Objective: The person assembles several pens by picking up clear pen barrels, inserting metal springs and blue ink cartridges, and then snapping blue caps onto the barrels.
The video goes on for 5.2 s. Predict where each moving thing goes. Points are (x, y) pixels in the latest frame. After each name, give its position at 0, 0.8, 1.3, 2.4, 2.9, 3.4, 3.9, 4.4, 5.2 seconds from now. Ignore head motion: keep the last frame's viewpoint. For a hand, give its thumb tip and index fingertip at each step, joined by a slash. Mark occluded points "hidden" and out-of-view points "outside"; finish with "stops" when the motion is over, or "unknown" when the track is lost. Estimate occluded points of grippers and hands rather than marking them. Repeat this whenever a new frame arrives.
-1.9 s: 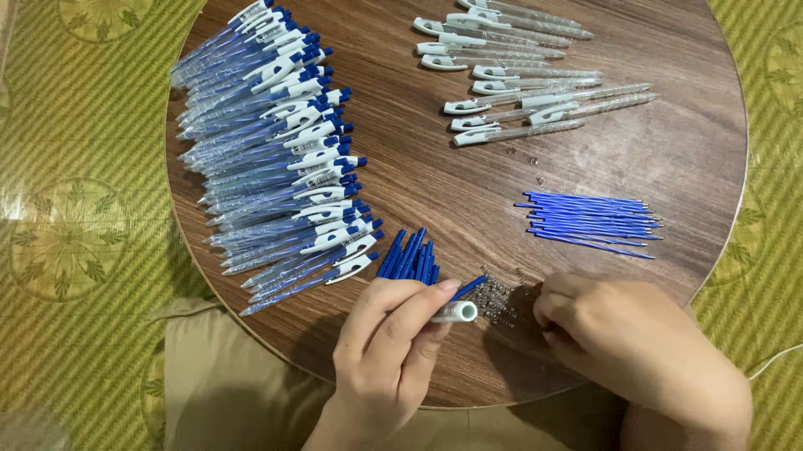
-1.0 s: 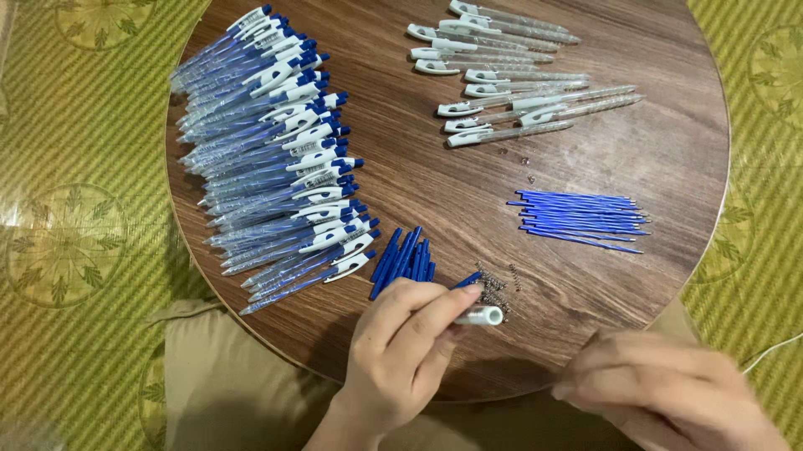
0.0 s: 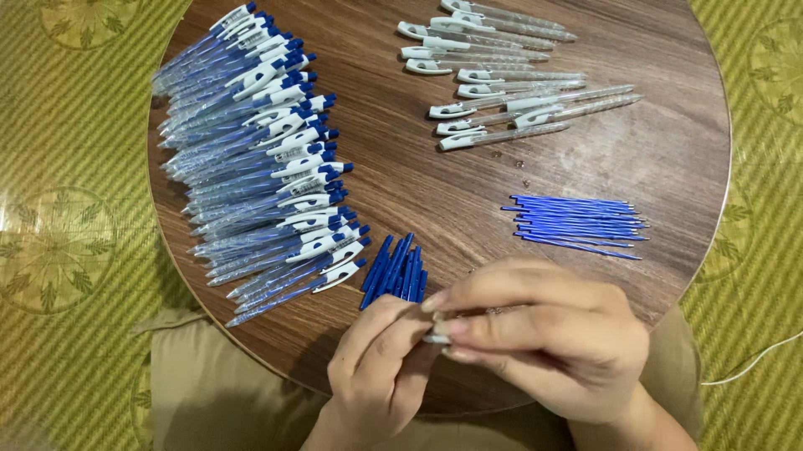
clear pen barrel with white clip: (437, 336) (429, 321) (441, 309) (403, 311) (438, 305) (441, 316) (440, 367) (414, 302) (311, 290)
thin blue ink cartridge: (581, 248) (546, 252) (653, 337) hidden hidden hidden hidden hidden hidden
blue plastic pen cap: (454, 293) (454, 293) (454, 293) hidden (499, 280) (472, 305) (460, 300) (449, 295) hidden
left hand: (435, 333)/(433, 315) (429, 331)/(434, 294) (439, 319)/(442, 284) (406, 322)/(407, 289) (431, 302)/(434, 274) (436, 316)/(439, 290) (438, 342)/(463, 354) (412, 308)/(402, 295) (323, 274)/(323, 258)
right hand: (454, 354)/(453, 331) (542, 256)/(562, 258) (767, 297)/(711, 364) (439, 290)/(440, 290) (542, 261)/(546, 251) (467, 311)/(487, 312) (489, 316)/(458, 324) (470, 306)/(462, 284) (573, 246)/(561, 239)

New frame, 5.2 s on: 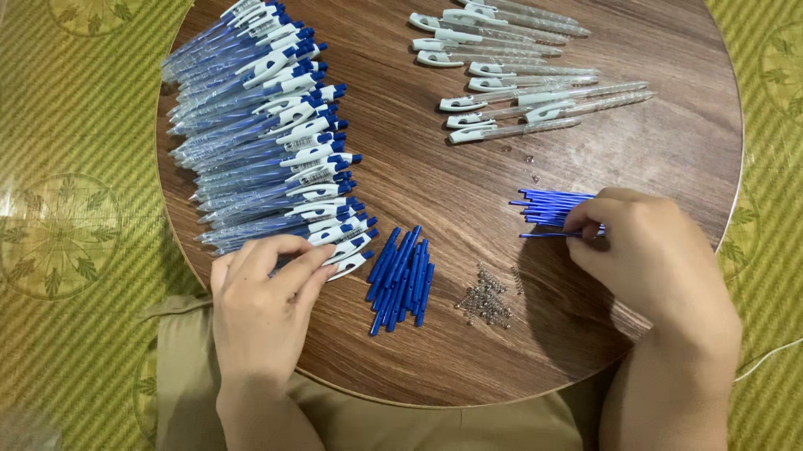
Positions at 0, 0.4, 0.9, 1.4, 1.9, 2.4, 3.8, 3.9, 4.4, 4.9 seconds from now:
clear pen barrel with white clip: (324, 282) (277, 276) stops
clear pen barrel with white clip: (513, 130) (513, 130) (513, 130) (513, 130) (507, 192) (496, 195) (491, 269) (490, 268) (504, 302) (465, 313)
clear pen barrel with white clip: (509, 114) (509, 114) (509, 114) (509, 114) (498, 174) stops
clear pen barrel with white clip: (503, 98) (503, 98) (503, 98) (503, 98) (485, 162) stops
bunch of clear pen barrels: (516, 58) (516, 58) (516, 58) (494, 52) (474, 116) (497, 117) stops
thin blue ink cartridge: (567, 234) (547, 243) (534, 217) (498, 131) (462, 44) (523, 208) (590, 264) (578, 273) (540, 289) (582, 323)
left hand: (330, 267)/(331, 251) (354, 269)/(352, 254) (411, 282)/(413, 266) (414, 284)/(417, 270) (412, 281)/(415, 264) (404, 276)/(407, 255) (477, 325)/(508, 310) (488, 323)/(514, 305) (515, 329)/(525, 340) (461, 315)/(474, 291)
right hand: (583, 245)/(571, 237) (558, 248)/(570, 249) (554, 253)/(550, 228) (523, 5)/(517, 10) (458, 99)/(438, 69) (518, 196)/(497, 183) (548, 263)/(544, 252) (535, 272)/(537, 264) (539, 285)/(540, 280) (520, 329)/(517, 315)

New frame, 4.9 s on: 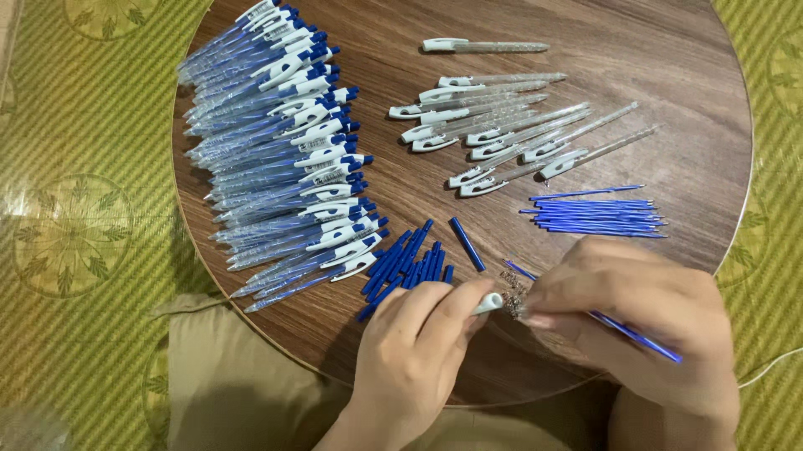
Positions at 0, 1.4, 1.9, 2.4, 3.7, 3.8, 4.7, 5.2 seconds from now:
clear pen barrel with white clip: (479, 304) (497, 315) (438, 300) (453, 280) (456, 377) (454, 382) (462, 379) (307, 168)
thin blue ink cartridge: (596, 314) (649, 285) hidden hidden hidden hidden hidden hidden
blue plastic pen cap: (468, 244) (468, 244) (468, 244) (508, 219) (499, 316) (503, 320) (498, 330) hidden
left hand: (472, 308)/(486, 285) (489, 318)/(500, 289) (441, 310)/(448, 272) (452, 288)/(454, 258) (462, 339)/(518, 345) (459, 340)/(517, 355) (477, 355)/(482, 338) (324, 168)/(311, 158)
right hand: (533, 320)/(530, 308) (696, 281)/(631, 284) (489, 246)/(487, 217) (504, 234)/(506, 180) (515, 303)/(510, 301) (512, 306)/(506, 308) (510, 328)/(498, 327) (538, 258)/(529, 225)

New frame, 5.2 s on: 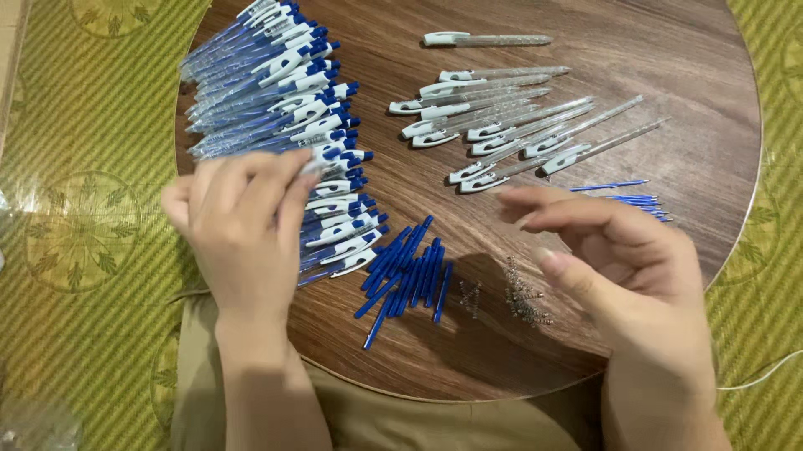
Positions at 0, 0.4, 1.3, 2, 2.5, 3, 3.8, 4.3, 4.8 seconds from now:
clear pen barrel with white clip: (307, 168) (289, 158) hidden hidden hidden hidden hidden hidden hidden
clear pen barrel with white clip: (519, 168) (519, 168) (467, 192) (368, 343) (396, 337) (482, 300) (446, 302) (454, 303) (473, 306)
thin blue ink cartridge: hidden hidden hidden hidden hidden (597, 224) (596, 227) (567, 237) (628, 316)
left hand: (325, 167)/(312, 158) (316, 164)/(333, 148) (371, 247)/(362, 205) (382, 341)/(377, 321) (421, 333)/(417, 309) (491, 299)/(481, 284) (464, 308)/(462, 277) (471, 309)/(467, 280) (479, 310)/(480, 282)
right hand: (541, 260)/(532, 226) (543, 245)/(535, 215) (483, 199)/(476, 190) (536, 264)/(521, 259) (520, 284)/(528, 279) (530, 288)/(544, 277) (593, 236)/(585, 224) (577, 245)/(593, 247) (674, 326)/(681, 323)

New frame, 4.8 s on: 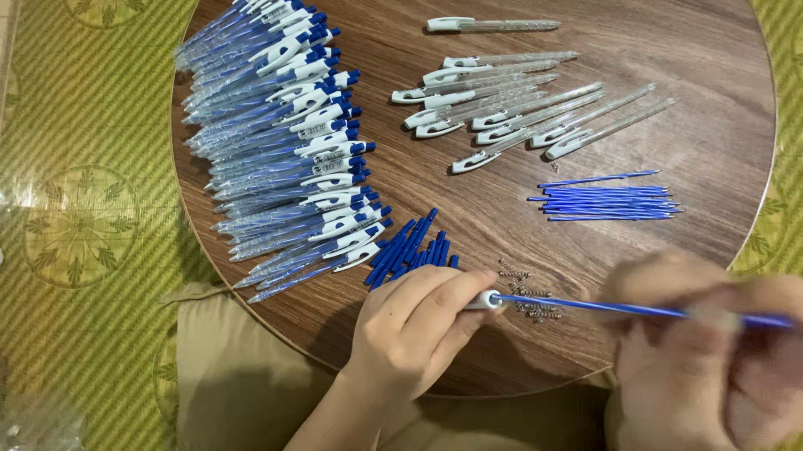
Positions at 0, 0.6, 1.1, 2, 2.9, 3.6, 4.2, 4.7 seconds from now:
clear pen barrel with white clip: (479, 301) (429, 286) (429, 287) (469, 293) (461, 321) (460, 392) (449, 294) (295, 232)
blue plastic pen cap: (453, 262) (452, 272) (504, 261) (524, 274) (501, 295) (484, 295) (473, 295) hidden
left hand: (485, 304)/(486, 276) (445, 286)/(440, 261) (445, 289)/(441, 263) (486, 291)/(474, 273) (504, 319)/(492, 322) (480, 358)/(509, 390) (451, 302)/(446, 283) (348, 235)/(342, 221)
right hand: (690, 320)/(695, 317) (434, 318)/(455, 265) (503, 318)/(534, 235) (559, 265)/(581, 248) (520, 279)/(534, 288) (509, 336)/(473, 355) (515, 319)/(495, 271) (536, 242)/(534, 226)

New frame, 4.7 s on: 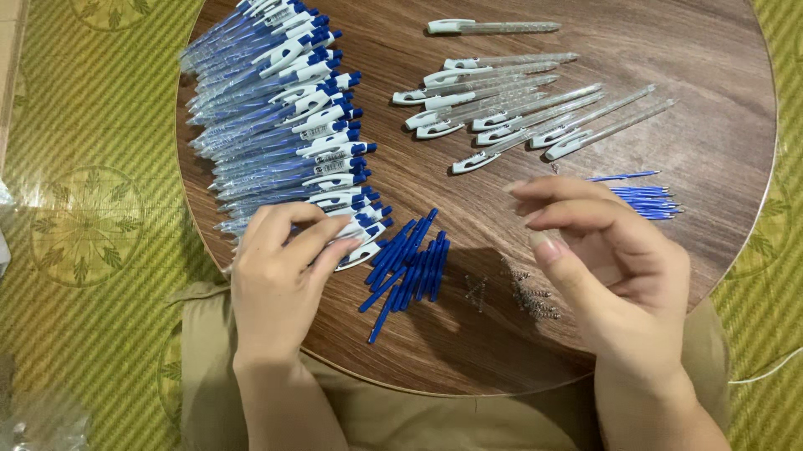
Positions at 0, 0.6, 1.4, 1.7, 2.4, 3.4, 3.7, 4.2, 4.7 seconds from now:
clear pen barrel with white clip: (509, 142) (509, 142) (417, 292) (356, 309) (375, 301) (418, 264) (451, 266) (468, 286) (377, 273)
small metal spring: hidden hidden hidden hidden (478, 285) (493, 264) (498, 257) (507, 276) hidden
left hand: (353, 235)/(347, 221) (343, 241)/(336, 222) (407, 286)/(416, 258) (368, 325)/(373, 267) (383, 312)/(386, 267) (424, 275)/(429, 241) (454, 275)/(455, 244) (474, 296)/(477, 260) (387, 281)/(380, 262)
right hand: (540, 243)/(538, 227) (542, 186)/(533, 179) (498, 288)/(498, 259) (480, 323)/(492, 283) (481, 305)/(482, 276) (515, 243)/(499, 231) (531, 253)/(530, 245) (519, 285)/(516, 272) (522, 247)/(519, 217)

